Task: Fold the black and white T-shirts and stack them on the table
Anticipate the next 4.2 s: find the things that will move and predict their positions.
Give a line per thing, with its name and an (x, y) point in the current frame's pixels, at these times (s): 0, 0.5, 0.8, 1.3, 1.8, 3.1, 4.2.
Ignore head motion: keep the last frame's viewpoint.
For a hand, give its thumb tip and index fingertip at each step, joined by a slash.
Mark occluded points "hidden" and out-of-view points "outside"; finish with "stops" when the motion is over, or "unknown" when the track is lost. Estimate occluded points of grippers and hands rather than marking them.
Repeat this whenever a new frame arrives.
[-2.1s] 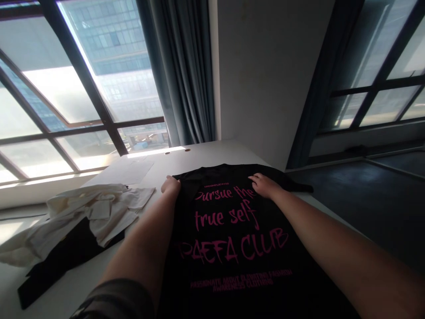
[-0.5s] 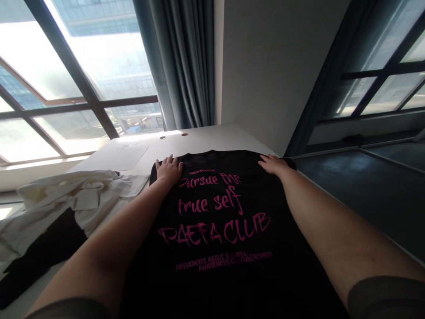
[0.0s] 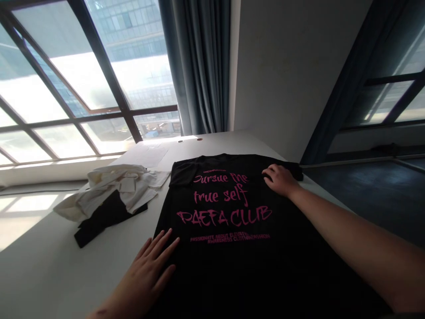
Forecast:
black T-shirt with pink lettering: (227, 222) (229, 237) (232, 243) (230, 248) hidden (228, 221) (227, 219)
left hand: (172, 264)/(181, 238) outside outside outside unknown
right hand: (266, 176)/(264, 173) (335, 281)/(316, 260) outside outside unknown

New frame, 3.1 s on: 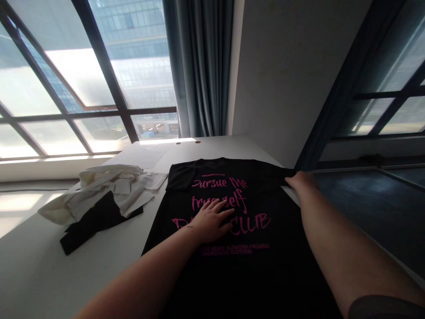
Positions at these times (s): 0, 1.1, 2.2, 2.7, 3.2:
right hand: (286, 177)/(296, 178) (291, 177)/(291, 170) (282, 175)/(285, 172) (282, 172)/(281, 169) (283, 177)/(288, 172)

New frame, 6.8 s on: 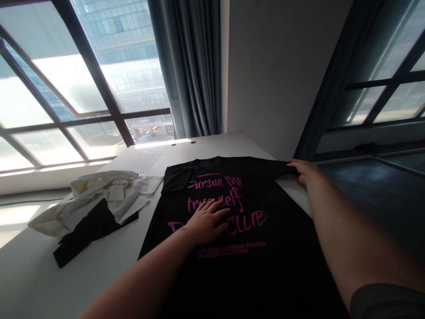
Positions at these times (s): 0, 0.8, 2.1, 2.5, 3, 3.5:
black T-shirt with pink lettering: (222, 224) (223, 224) (225, 227) (223, 229) (222, 234) (218, 237)
left hand: (229, 227)/(231, 210) (228, 226)/(230, 210) (228, 227)/(229, 210) (232, 232)/(233, 214) (212, 289)/(221, 257) outside/(119, 293)

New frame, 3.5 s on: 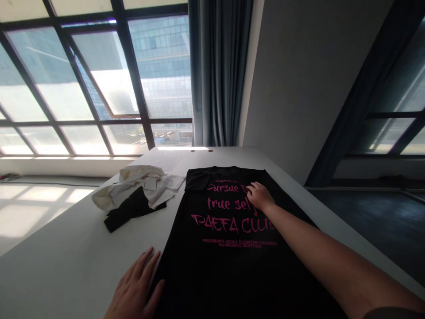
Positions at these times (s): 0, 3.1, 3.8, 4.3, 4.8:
black T-shirt with pink lettering: (236, 230) (249, 222) (246, 222) (244, 216) (255, 225)
right hand: (249, 192)/(247, 187) (218, 174)/(218, 168) (205, 173)/(206, 168) (208, 173)/(207, 169) (287, 190)/(280, 188)

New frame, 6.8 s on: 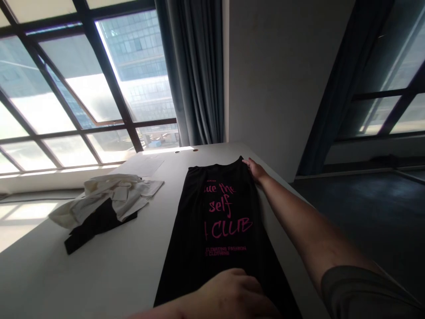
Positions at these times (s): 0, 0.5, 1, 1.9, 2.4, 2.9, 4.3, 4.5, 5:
black T-shirt with pink lettering: (220, 230) (208, 230) (212, 232) (197, 229) (195, 230) (201, 234) (197, 227) (197, 225) (185, 243)
right hand: (246, 157)/(239, 160) (201, 176)/(204, 173) (203, 191)/(200, 185) (228, 300)/(195, 251) (214, 277)/(215, 280) unknown

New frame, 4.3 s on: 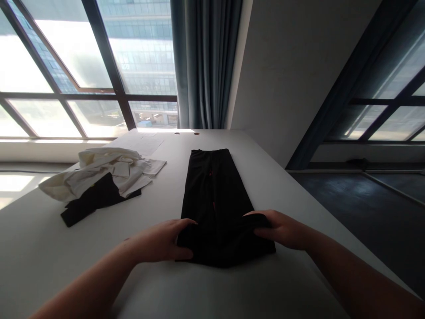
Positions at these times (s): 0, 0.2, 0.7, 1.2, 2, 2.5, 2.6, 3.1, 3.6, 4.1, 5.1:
black T-shirt with pink lettering: (216, 206) (217, 203) (218, 218) (217, 208) (215, 205) (216, 207) (216, 209) (216, 212) (218, 210) (217, 214) (215, 210)
left hand: (189, 253)/(196, 224) (195, 230)/(195, 224) (193, 308)/(188, 295) (193, 215)/(190, 211) (186, 202)/(188, 198) (193, 169)/(193, 165) (194, 164)/(194, 161) (197, 153)/(198, 150) (189, 172)/(188, 159) (192, 181)/(193, 190) (180, 244)/(202, 235)
right hand: (250, 231)/(246, 229) (250, 220)/(241, 218) (293, 316)/outside (250, 214)/(241, 213) (246, 208)/(249, 208) (234, 170)/(231, 168) (230, 165)/(227, 163) (227, 156)/(225, 152) (238, 173)/(240, 155) (243, 183)/(235, 185) (262, 248)/(228, 235)

